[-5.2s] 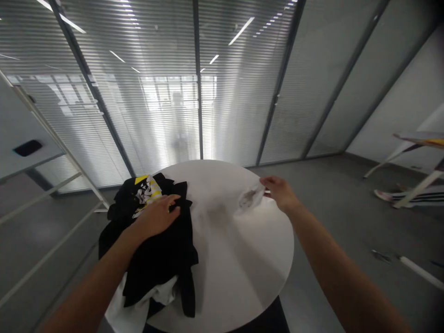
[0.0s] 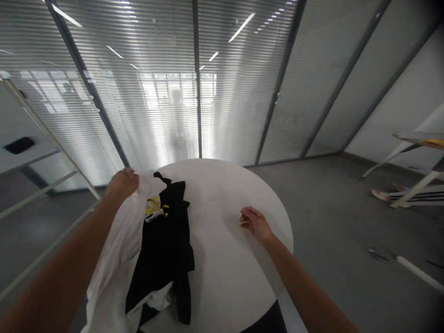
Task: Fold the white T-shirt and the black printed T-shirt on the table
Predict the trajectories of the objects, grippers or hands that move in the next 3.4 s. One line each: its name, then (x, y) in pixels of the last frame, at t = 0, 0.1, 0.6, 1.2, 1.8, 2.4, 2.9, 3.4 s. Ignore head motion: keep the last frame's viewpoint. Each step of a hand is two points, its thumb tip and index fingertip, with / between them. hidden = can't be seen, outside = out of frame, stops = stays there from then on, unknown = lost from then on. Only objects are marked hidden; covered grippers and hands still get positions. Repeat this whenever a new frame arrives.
white T-shirt: (119, 250) (115, 256) (115, 256) (115, 256) (115, 256) (120, 257) (120, 247) (184, 256)
left hand: (142, 175)/(138, 172) (160, 184)/(161, 183) (199, 226)/(198, 214) (195, 225)/(194, 213) (196, 224)/(197, 219) (132, 191)/(128, 194) (147, 158)/(148, 163) (226, 161)/(221, 159)
right hand: (243, 210)/(243, 213) (241, 208)/(238, 212) (239, 223)/(240, 209) (239, 226)/(240, 212) (239, 226)/(240, 213) (239, 226)/(240, 213) (224, 200)/(220, 202) (225, 157)/(220, 158)

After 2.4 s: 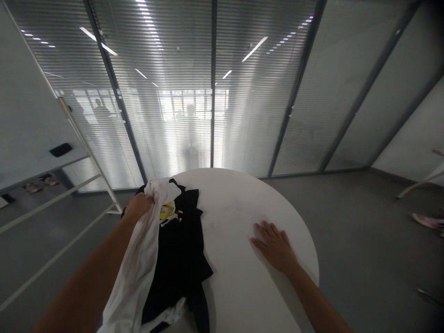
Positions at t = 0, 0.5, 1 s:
white T-shirt: (137, 259) (148, 245) (216, 256)
left hand: (152, 195)/(148, 198) (173, 164)/(173, 169) (247, 170)/(242, 168)
right hand: (255, 240)/(256, 226) (242, 211)/(236, 212) (246, 166)/(240, 167)

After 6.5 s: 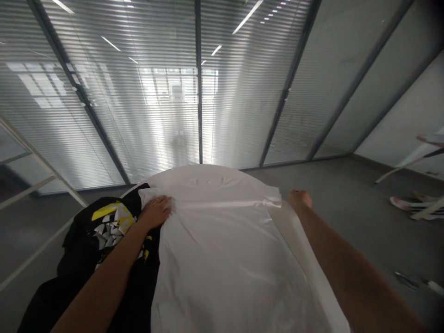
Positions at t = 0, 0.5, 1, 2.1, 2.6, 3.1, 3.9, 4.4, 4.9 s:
white T-shirt: (222, 254) (224, 266) (232, 290) (228, 323) outside (214, 250) stops
left hand: (169, 207)/(171, 198) (176, 328)/(184, 295) outside outside outside outside/(110, 329) (185, 218)/(183, 205) (177, 203)/(177, 193) (178, 206)/(178, 197)
right hand: (294, 190)/(291, 191) (263, 292)/(257, 287) outside outside outside outside/(293, 316) (236, 214)/(237, 201) (226, 199)/(229, 189) (230, 199)/(228, 191)

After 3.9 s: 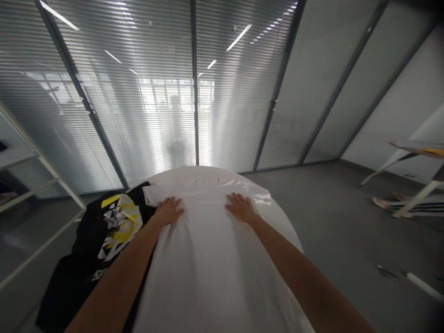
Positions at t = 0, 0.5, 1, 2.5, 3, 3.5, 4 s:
white T-shirt: (212, 250) (212, 250) (212, 250) (202, 235) stops
left hand: (183, 210)/(180, 200) (175, 197)/(176, 190) (176, 200)/(176, 193) (150, 187)/(152, 185) unknown
right hand: (227, 205)/(228, 196) (218, 194)/(221, 186) (222, 194)/(221, 188) (220, 201)/(217, 196) stops

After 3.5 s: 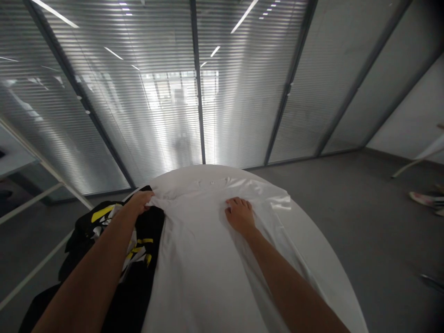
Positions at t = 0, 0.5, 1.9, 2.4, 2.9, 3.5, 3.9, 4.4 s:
white T-shirt: (212, 250) (212, 249) (227, 250) (230, 250) (225, 251) (222, 251) (227, 253) (227, 254)
left hand: (156, 185)/(153, 187) (173, 189)/(175, 180) (191, 209)/(192, 198) stops
right hand: (229, 209)/(227, 203) (229, 208)/(227, 203) (286, 188)/(295, 191) (286, 188)/(286, 190) (269, 176)/(269, 174) (238, 190)/(238, 190) (266, 202)/(264, 197) (270, 202)/(270, 203)

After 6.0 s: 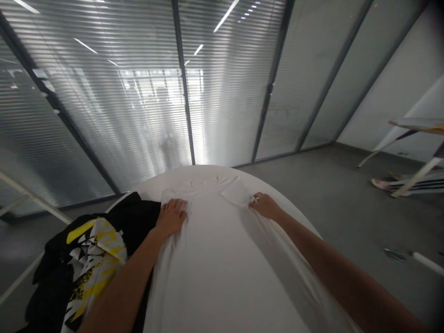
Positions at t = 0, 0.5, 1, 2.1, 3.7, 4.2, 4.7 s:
white T-shirt: (219, 254) (226, 248) (227, 238) (190, 250) (188, 291) (195, 313) (194, 317)
left hand: (184, 212)/(185, 203) (199, 188)/(199, 188) (212, 175)/(212, 180) (169, 186)/(169, 184) (154, 224)/(147, 211) (211, 233)/(209, 220) (200, 247)/(199, 229)
right hand: (252, 203)/(251, 201) (248, 194)/(248, 195) (229, 186)/(224, 183) (229, 263)/(228, 262) outside outside (250, 305)/(255, 329)

